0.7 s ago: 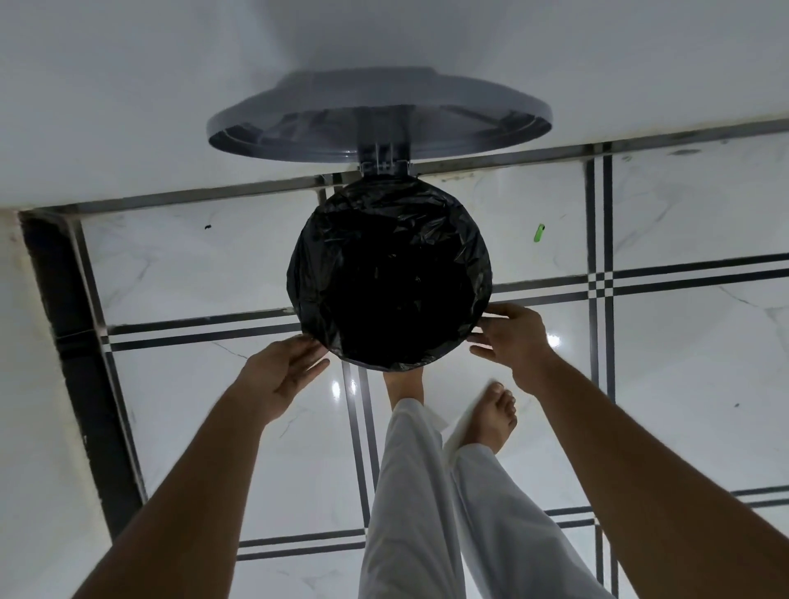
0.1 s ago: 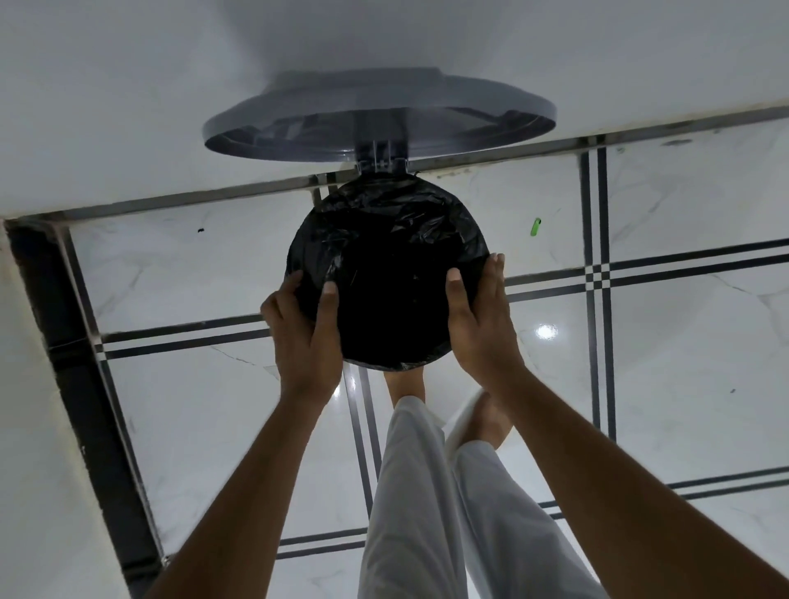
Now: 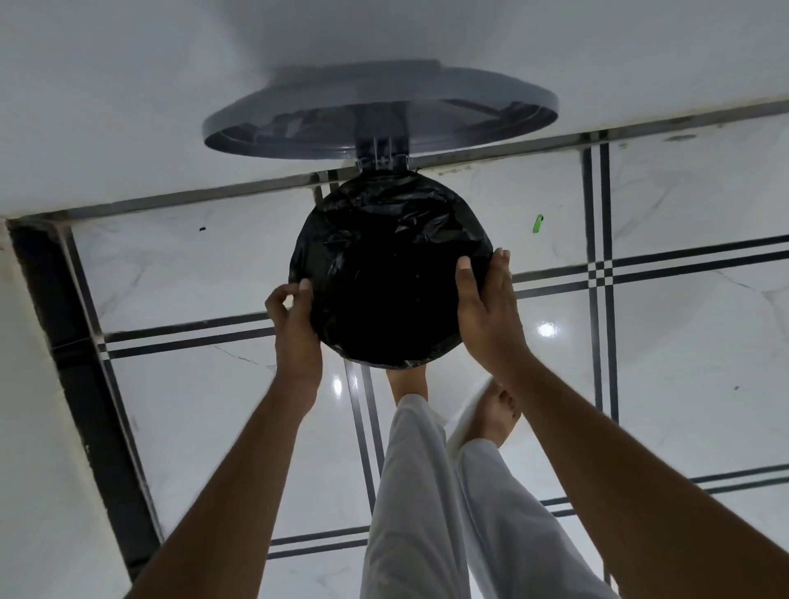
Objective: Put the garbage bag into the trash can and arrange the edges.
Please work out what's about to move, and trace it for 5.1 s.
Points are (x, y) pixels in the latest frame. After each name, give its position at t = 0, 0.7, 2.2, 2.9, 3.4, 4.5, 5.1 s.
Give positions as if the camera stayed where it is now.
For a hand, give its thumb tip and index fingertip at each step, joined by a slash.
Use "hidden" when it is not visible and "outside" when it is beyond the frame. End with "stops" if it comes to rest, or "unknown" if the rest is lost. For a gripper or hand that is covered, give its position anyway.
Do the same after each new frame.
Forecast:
left hand: (311, 282)/(309, 289) (307, 214)/(321, 218) (421, 283)/(419, 289) (416, 269)/(394, 260) (381, 270)/(362, 244) (346, 174)/(344, 191) (288, 291)/(322, 282)
right hand: (463, 258)/(496, 245) (451, 204)/(452, 216) (459, 194)/(459, 198) (468, 195)/(456, 204) (471, 190)/(487, 183) (447, 188)/(434, 198) (481, 253)/(472, 259)

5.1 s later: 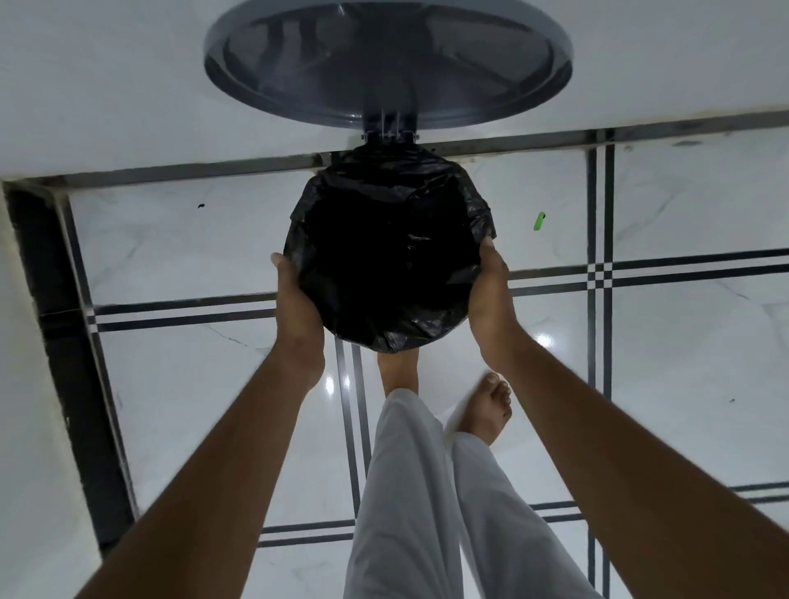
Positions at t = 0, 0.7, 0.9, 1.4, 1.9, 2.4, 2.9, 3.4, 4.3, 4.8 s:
black garbage bag: (390, 249) (390, 247) (391, 248) (388, 245) (387, 239) (387, 242) (393, 243) (427, 251) (427, 251) hidden
gray trash can lid: (388, 59) (388, 59) (388, 59) (388, 59) (388, 59) (388, 59) (388, 59) (388, 59) (394, 193) (396, 247)
left hand: (278, 256)/(315, 254) (295, 309)/(350, 317) (286, 314)/(311, 333) (278, 235)/(303, 255) (316, 155)/(335, 173) (347, 144)/(363, 157) (347, 166)/(349, 158) (345, 121)/(339, 110) (346, 258)/(336, 217) (405, 312)/(367, 255)
right hand: (479, 231)/(470, 242) (496, 276)/(462, 280) (506, 271)/(485, 281) (499, 183)/(492, 197) (436, 156)/(435, 165) (439, 164)/(437, 154) (444, 187)/(457, 186) (533, 110)/(538, 111) (493, 214)/(510, 184) (414, 306)/(444, 257)

